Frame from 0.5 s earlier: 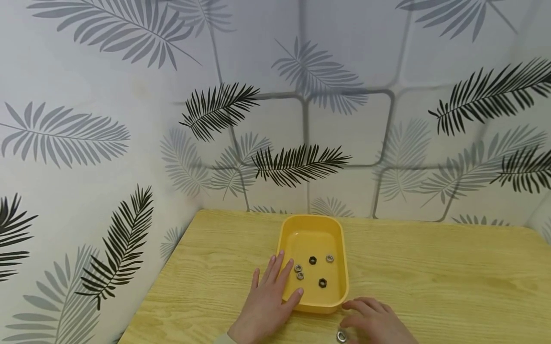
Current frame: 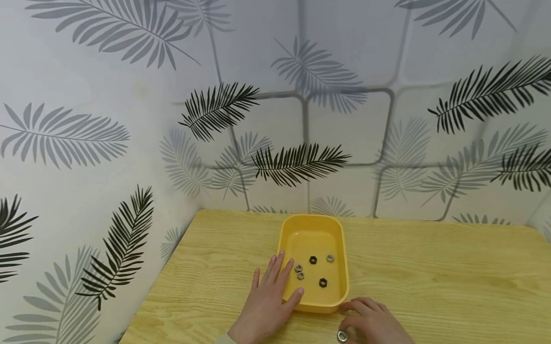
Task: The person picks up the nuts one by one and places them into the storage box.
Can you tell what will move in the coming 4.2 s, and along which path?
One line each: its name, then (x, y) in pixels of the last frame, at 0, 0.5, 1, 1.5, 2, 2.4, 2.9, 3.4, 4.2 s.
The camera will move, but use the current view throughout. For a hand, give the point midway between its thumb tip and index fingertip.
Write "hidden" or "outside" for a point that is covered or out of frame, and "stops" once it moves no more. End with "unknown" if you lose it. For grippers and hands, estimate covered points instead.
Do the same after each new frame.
silver hex nut: (343, 336) (343, 338) (357, 328) (361, 310) (360, 295) (358, 284) (355, 269) (346, 255) (331, 237)
right hand: (335, 327) (336, 330) (350, 318) (355, 302) (354, 288) (352, 277) (351, 263) (342, 250) (327, 234)

